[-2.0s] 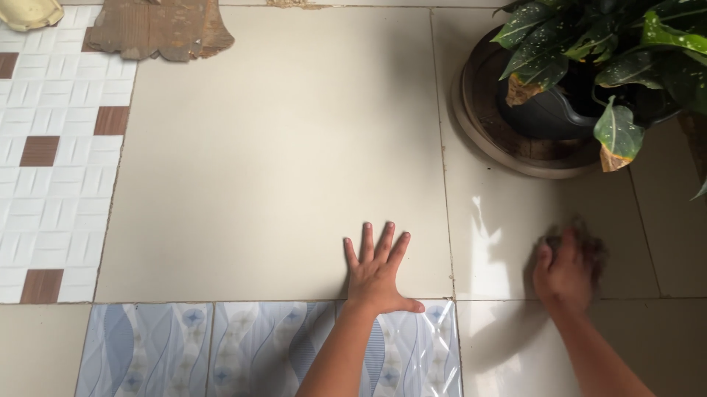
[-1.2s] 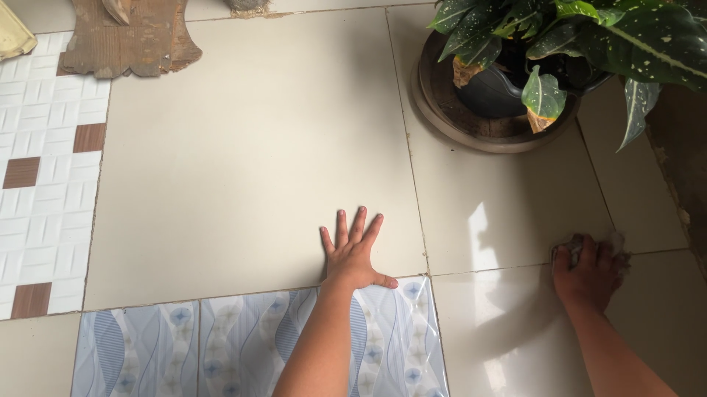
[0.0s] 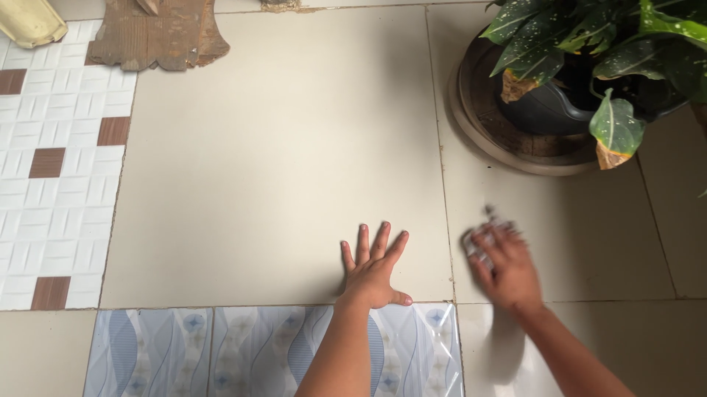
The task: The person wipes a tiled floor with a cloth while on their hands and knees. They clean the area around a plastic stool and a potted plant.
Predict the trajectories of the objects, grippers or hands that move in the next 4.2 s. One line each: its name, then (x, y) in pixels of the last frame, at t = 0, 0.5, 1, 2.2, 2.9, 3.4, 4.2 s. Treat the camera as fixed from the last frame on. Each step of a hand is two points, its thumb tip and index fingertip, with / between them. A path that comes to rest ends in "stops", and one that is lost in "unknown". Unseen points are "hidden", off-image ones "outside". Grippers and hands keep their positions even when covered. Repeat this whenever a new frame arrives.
gray cleaning cloth: (487, 236) (442, 237) (419, 218) (477, 279) (444, 290) (637, 356) (665, 365)
left hand: (409, 308)/(404, 234) (408, 308)/(403, 232) (408, 307)/(389, 232) (403, 309)/(384, 228) (401, 309)/(384, 230) (404, 310)/(389, 233) (469, 376)/(460, 277)
right hand: (475, 259)/(477, 233) (440, 274)/(425, 245) (401, 257)/(391, 226) (461, 312)/(471, 278) (430, 338)/(433, 300) (594, 334)/(634, 326) (626, 357)/(661, 346)

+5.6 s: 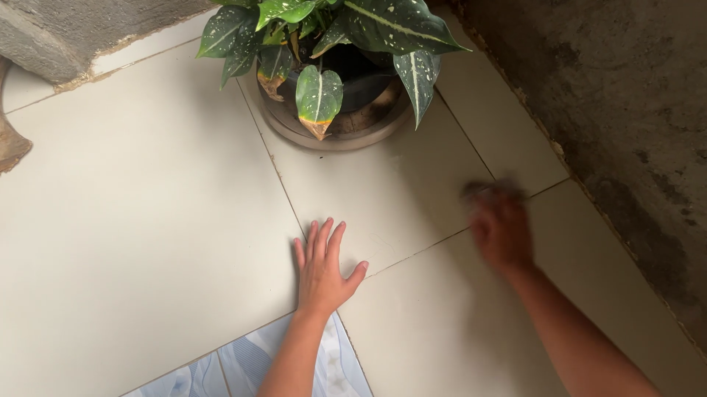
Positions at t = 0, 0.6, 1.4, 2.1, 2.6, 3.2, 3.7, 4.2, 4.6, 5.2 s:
gray cleaning cloth: (492, 198) (398, 205) (433, 195) (447, 160) (360, 189) (353, 190) (561, 226) (468, 226) (619, 344) (619, 354)
left hand: (363, 264)/(341, 225) (367, 242)/(341, 210) (348, 237)/(343, 212) (351, 237)/(345, 212) (347, 237)/(332, 209) (353, 234)/(331, 207) (363, 237)/(344, 209) (373, 256)/(387, 223) (438, 331)/(429, 247) (443, 335)/(434, 247)
right hand: (476, 218)/(474, 195) (393, 229)/(389, 203) (412, 218)/(415, 193) (432, 181)/(430, 164) (355, 216)/(343, 196) (342, 229)/(332, 203) (532, 227)/(552, 210) (440, 248)/(442, 222) (579, 318)/(611, 309) (581, 351)/(606, 328)

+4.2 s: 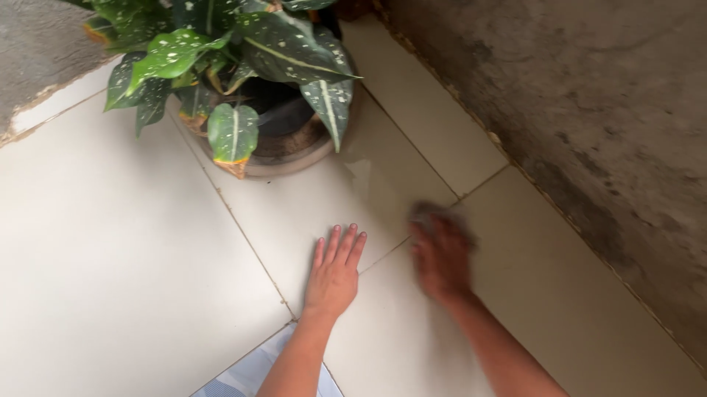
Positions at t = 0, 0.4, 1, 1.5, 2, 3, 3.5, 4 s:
gray cleaning cloth: (441, 224) (604, 314) (604, 326) (471, 270) (615, 331) (599, 301) (410, 179) (505, 197)
left hand: (353, 268)/(361, 234) (426, 335)/(405, 251) (431, 337)/(410, 250) (427, 337)/(411, 250) (435, 329)/(414, 239) (430, 276)/(403, 218) (431, 270)/(396, 206) (432, 267)/(393, 205)
right hand: (416, 250)/(414, 224) (563, 295)/(592, 281) (569, 328)/(589, 301) (448, 294)/(446, 262) (571, 321)/(596, 305) (564, 305)/(586, 284) (393, 213)/(388, 185) (476, 217)/(486, 186)

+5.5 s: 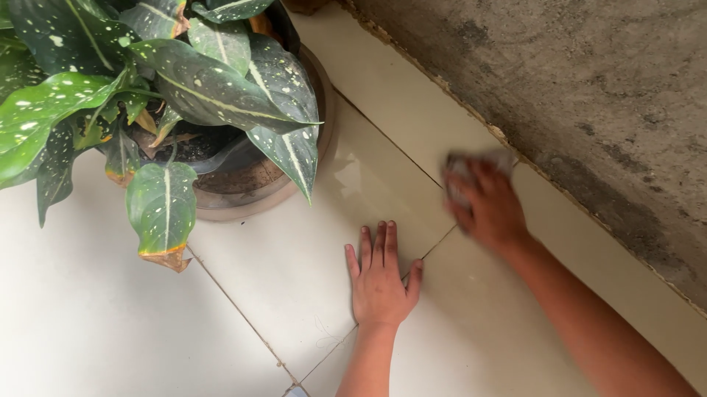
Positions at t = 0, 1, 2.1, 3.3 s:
gray cleaning cloth: (475, 176) (416, 205) (556, 229) (590, 309)
left hand: (416, 262)/(387, 225) (418, 260)/(368, 226) (415, 260)/(382, 224) (479, 387)/(467, 290)
right hand: (450, 205)/(449, 173) (413, 251)/(399, 223) (524, 243)/(535, 214) (537, 312)/(562, 283)

